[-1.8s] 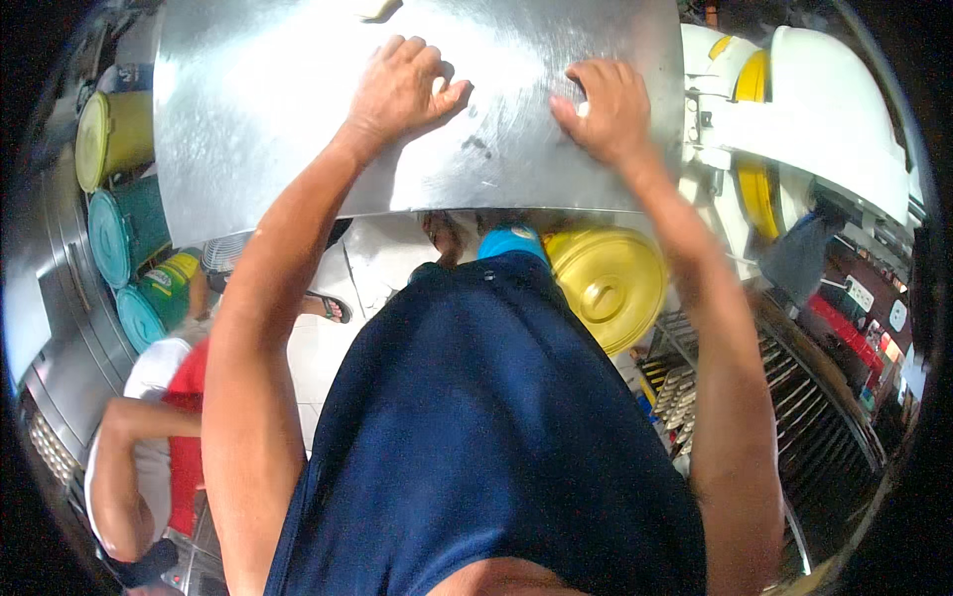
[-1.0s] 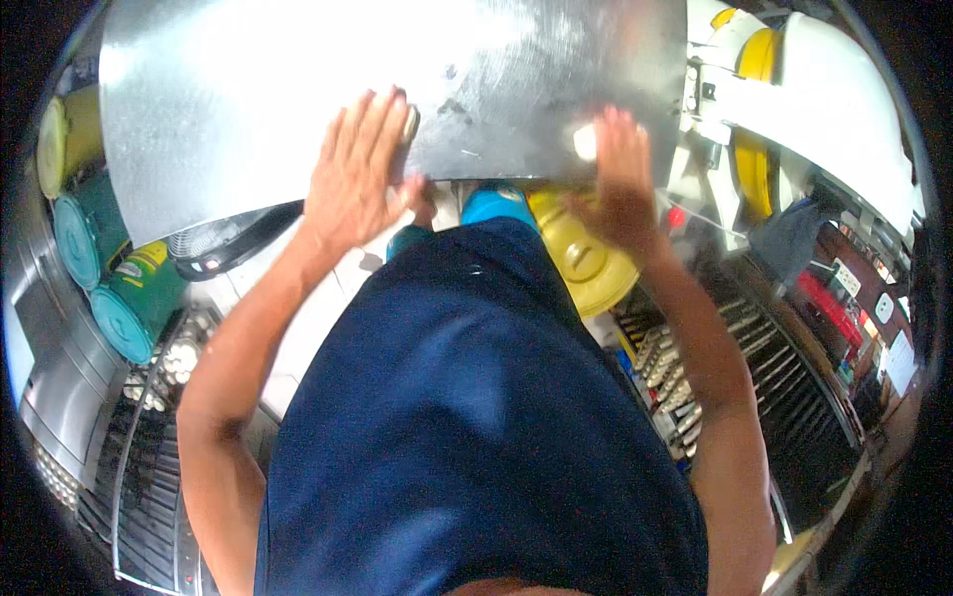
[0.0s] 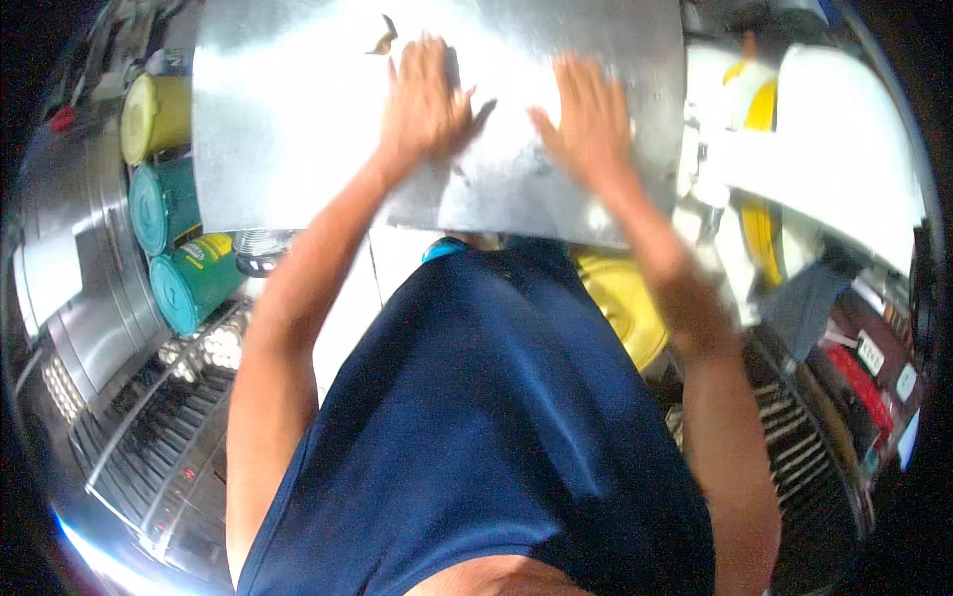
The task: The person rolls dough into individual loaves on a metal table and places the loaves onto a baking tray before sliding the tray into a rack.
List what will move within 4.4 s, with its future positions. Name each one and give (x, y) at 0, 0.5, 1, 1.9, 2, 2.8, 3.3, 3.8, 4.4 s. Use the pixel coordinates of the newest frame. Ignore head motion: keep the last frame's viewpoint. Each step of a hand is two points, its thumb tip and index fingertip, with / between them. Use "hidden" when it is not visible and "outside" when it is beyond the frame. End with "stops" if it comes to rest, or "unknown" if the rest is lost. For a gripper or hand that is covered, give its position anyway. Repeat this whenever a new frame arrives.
pale dough loaf: (455, 129) (462, 113) outside outside outside outside outside hidden hidden
pale dough loaf: (573, 150) (562, 125) outside outside outside outside outside hidden hidden
pale dough loaf: (380, 36) (380, 36) (380, 36) (399, 158) (406, 160) (394, 129) (387, 110) (398, 147) hidden
pale dough loaf: hidden hidden outside (585, 80) (606, 135) (554, 76) (601, 115) (600, 157) (582, 109)
left hand: (482, 100)/(452, 54) (477, 137)/(473, 70) outside (397, 167)/(394, 121) (415, 161)/(400, 112) (409, 55)/(344, 34) (392, 128)/(378, 101) (451, 88)/(431, 49) (443, 128)/(422, 79)
right hand: (528, 116)/(564, 66) (553, 137)/(554, 76) outside (601, 109)/(605, 72) (601, 163)/(619, 123) (546, 73)/(585, 30) (593, 123)/(615, 83) (537, 64)/(566, 33) (555, 108)/(578, 71)

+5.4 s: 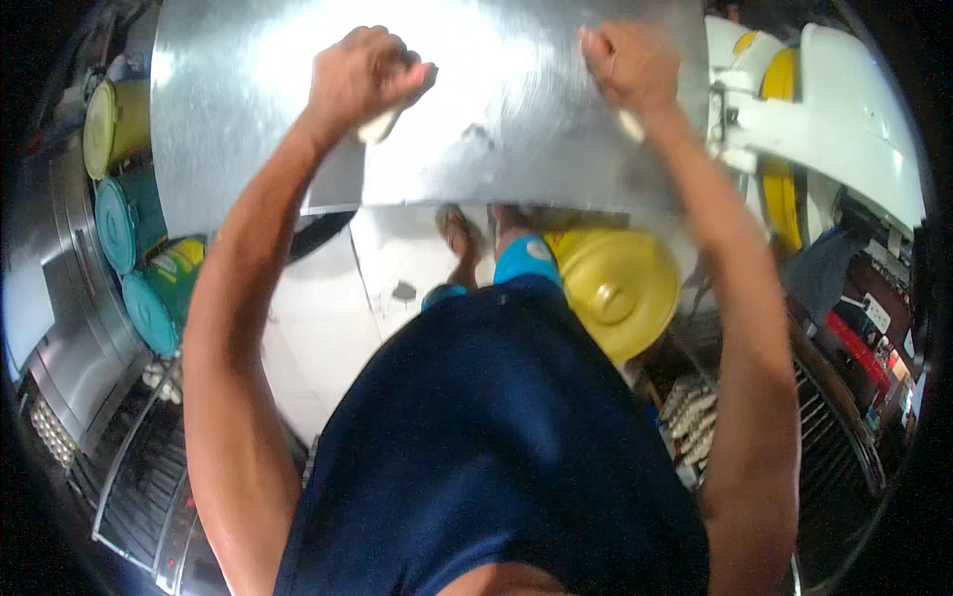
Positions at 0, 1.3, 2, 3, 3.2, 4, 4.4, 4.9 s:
pale dough loaf: (378, 127) hidden (386, 142) (409, 120) (408, 204) (407, 158) (407, 135) outside
pale dough loaf: (631, 125) (628, 88) (632, 161) (631, 138) (656, 214) (612, 103) (648, 104) outside
left hand: (420, 75)/(396, 63) (442, 83)/(404, 68) (435, 135)/(392, 114) (443, 124)/(410, 113) (442, 218)/(398, 156) (438, 76)/(381, 22) (414, 167)/(404, 119) outside
right hand: (573, 44)/(601, 61) (597, 69)/(624, 78) (603, 139)/(626, 112) (591, 129)/(627, 96) (601, 257)/(648, 184) (579, 86)/(618, 25) (642, 126)/(635, 89) outside

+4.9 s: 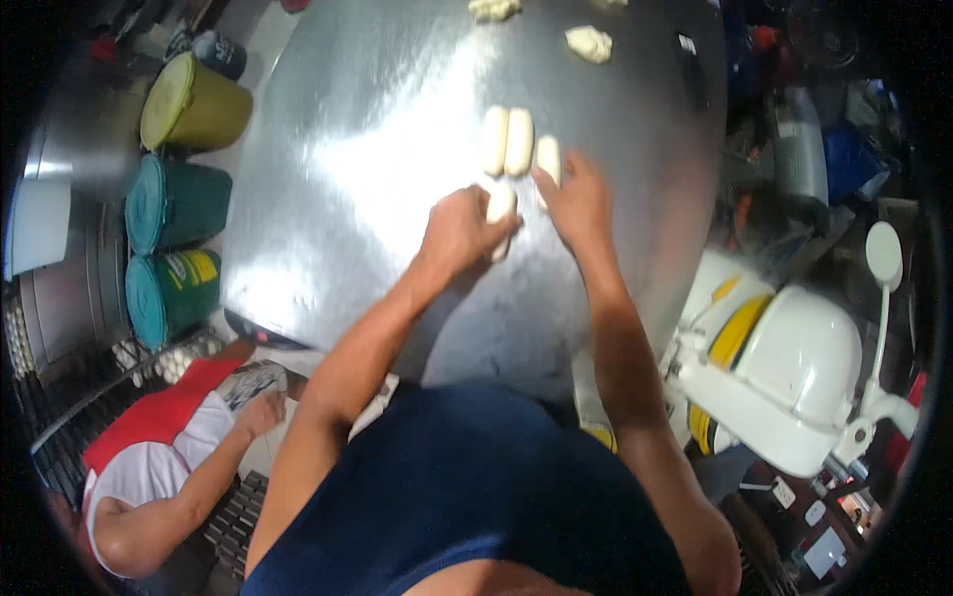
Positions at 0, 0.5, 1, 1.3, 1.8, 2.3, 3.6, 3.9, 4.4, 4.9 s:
pale dough loaf: (493, 7) (512, 8) (421, 328) (426, 285) (417, 296) (407, 307) hidden hidden (399, 333) (399, 337)
pale dough loaf: (588, 43) (578, 51) (602, 356) (585, 305) (592, 318) (599, 330) hidden (584, 331) (586, 353) hidden
left hand: (517, 223)/(484, 215) (512, 26)/outside (412, 346)/(413, 312) (430, 252)/(397, 210) (454, 289)/(420, 246) (407, 316)/(398, 284) (456, 330)/(451, 282) (452, 332)/(442, 287) (440, 279)/(433, 252) (426, 288)/(413, 285)
right hand: (549, 173)/(569, 155) (577, 65)/(568, 39) (592, 362)/(609, 334) (574, 281)/(606, 241) (564, 306)/(603, 267) (582, 340)/(609, 309) (557, 320)/(582, 284) (565, 325)/(582, 303) (568, 302)/(588, 273) (565, 310)/(582, 318)

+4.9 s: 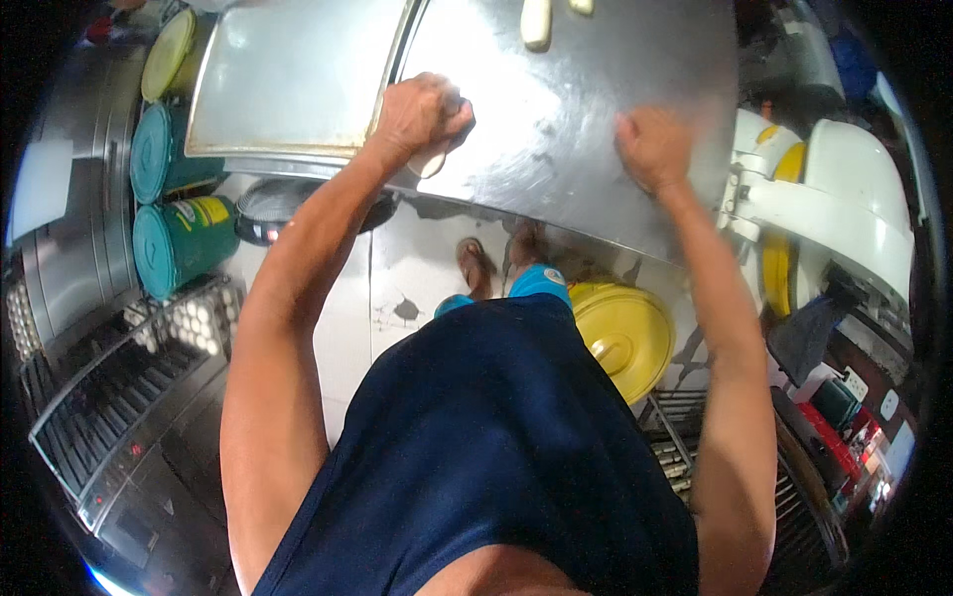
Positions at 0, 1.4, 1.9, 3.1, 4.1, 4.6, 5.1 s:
pale dough loaf: (429, 161) (465, 149) (462, 162) (503, 120) (501, 138) (493, 179) hidden
pale dough loaf: hidden (640, 138) (634, 157) (643, 154) (645, 172) (627, 202) (627, 170)
left hand: (459, 106)/(443, 107) (517, 111)/(503, 101) (522, 143)/(493, 119) (521, 121)/(502, 105) (526, 149)/(490, 128) (510, 210)/(489, 150) (522, 135)/(484, 87)
right hand: (618, 120)/(636, 134) (620, 117)/(639, 133) (611, 145)/(632, 146) (618, 132)/(639, 140) (619, 161)/(644, 164) (600, 222)/(635, 178) (608, 163)/(638, 126)

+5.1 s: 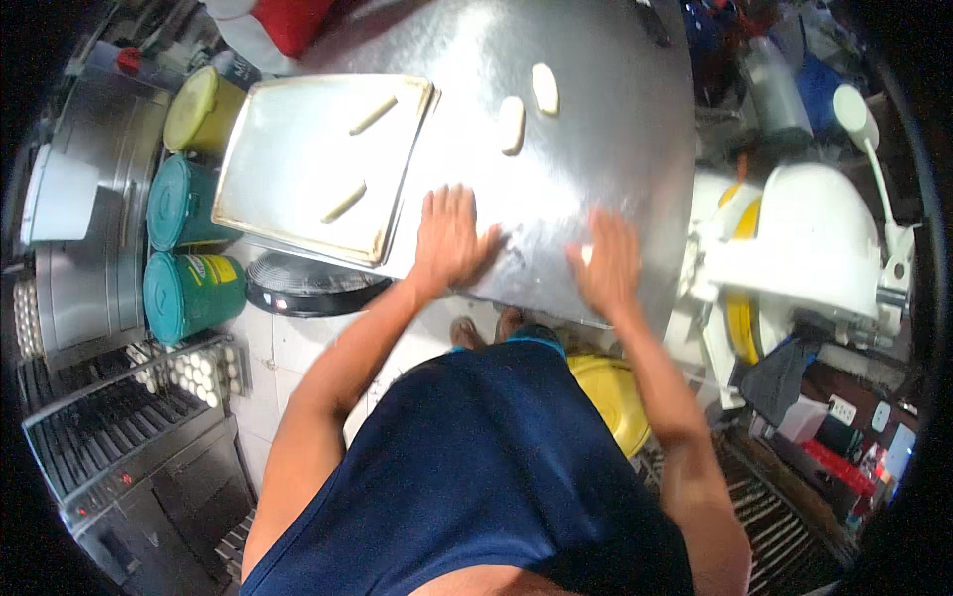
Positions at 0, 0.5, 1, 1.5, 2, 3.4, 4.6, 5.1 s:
pale dough loaf: (512, 124) (512, 124) (512, 124) (512, 124) hidden (515, 114) (247, 182) (229, 191)
pale dough loaf: (545, 88) (545, 88) (545, 88) (545, 88) (545, 88) (532, 80) (245, 125) (245, 127)
pale dough loaf: hidden hidden hidden (451, 243) (285, 187) (277, 197) stops
pale dough loaf: (587, 253) (578, 224) (574, 230) (579, 214) (305, 114) stops
left hand: (494, 230)/(461, 188) (483, 147)/(435, 115) (491, 166)/(445, 130) (451, 264)/(462, 239) (293, 200)/(291, 175) (527, 135)/(505, 120) (259, 194)/(255, 173) (260, 213)/(240, 202)
right hand: (569, 249)/(596, 212) (564, 194)/(589, 156) (559, 199)/(577, 159) (583, 231)/(583, 212) (322, 117)/(310, 100) (537, 99)/(556, 83) (279, 121)/(273, 108) (360, 73)/(369, 64)

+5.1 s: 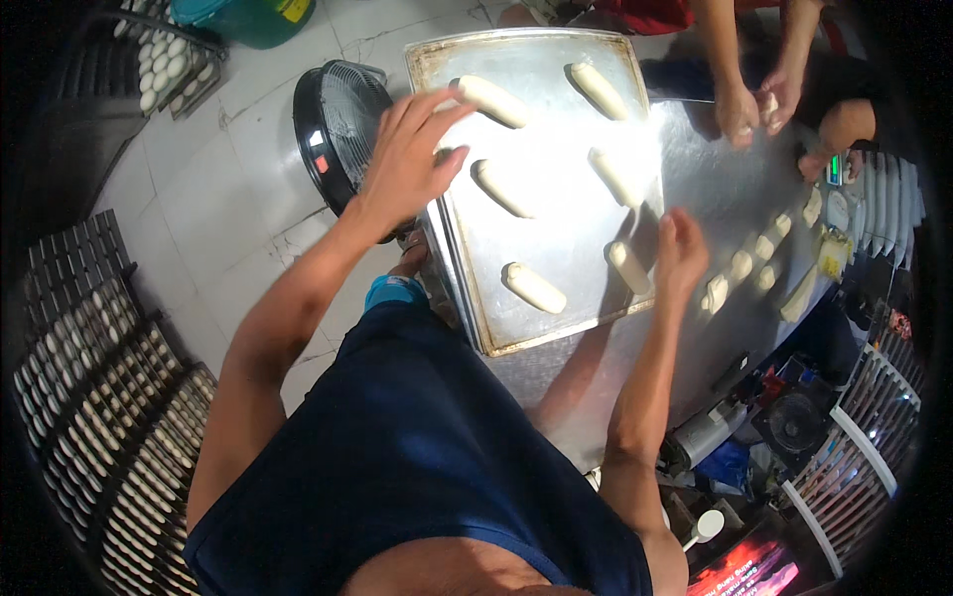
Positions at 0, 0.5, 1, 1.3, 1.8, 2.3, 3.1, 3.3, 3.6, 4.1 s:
pale dough loaf: (535, 288) (535, 288) (527, 279) (498, 303) (424, 349) (334, 484) (289, 502) (291, 491) (306, 479) (324, 484)
pale dough loaf: (628, 267) (628, 267) (625, 263) (599, 307) (490, 387) (347, 490) (261, 518) (265, 507) (280, 488) (300, 491)
pale dough loaf: (491, 101) (491, 101) (482, 91) (510, 116) (556, 222) (470, 492) (329, 521) (321, 505) (332, 486) (343, 500)
pale dough loaf: (599, 91) (599, 91) (602, 88) (628, 137) (611, 290) (469, 505) (297, 532) (292, 517) (303, 492) (318, 505)
pale dough loaf: (506, 188) (506, 188) (497, 177) (496, 199) (486, 270) (407, 478) (313, 506) (309, 493) (321, 477) (336, 488)
pale dough loaf: (616, 176) (616, 176) (607, 165) (609, 208) (550, 321) (414, 484) (280, 517) (278, 505) (292, 483) (308, 492)
metal baking tray: (543, 186) (546, 185) (535, 161) (540, 190) (507, 274) (413, 439) (293, 490) (291, 480) (305, 463) (324, 475)
left hand: (461, 147)/(468, 108) (463, 120)/(465, 78) (445, 252)/(430, 212) (412, 210)/(423, 213) (414, 210)/(434, 214) (391, 398)/(386, 381) (323, 498)/(319, 494) (320, 490)/(319, 486) (330, 485)/(329, 480) (346, 483)/(345, 479)
right hand: (666, 218)/(672, 211) (664, 245)/(668, 241) (649, 221)/(650, 222) (636, 272)/(629, 270) (544, 376)/(521, 366) (379, 498)/(363, 480) (248, 500)/(245, 489) (251, 489)/(249, 479) (270, 460)/(269, 452) (290, 475)/(288, 473)

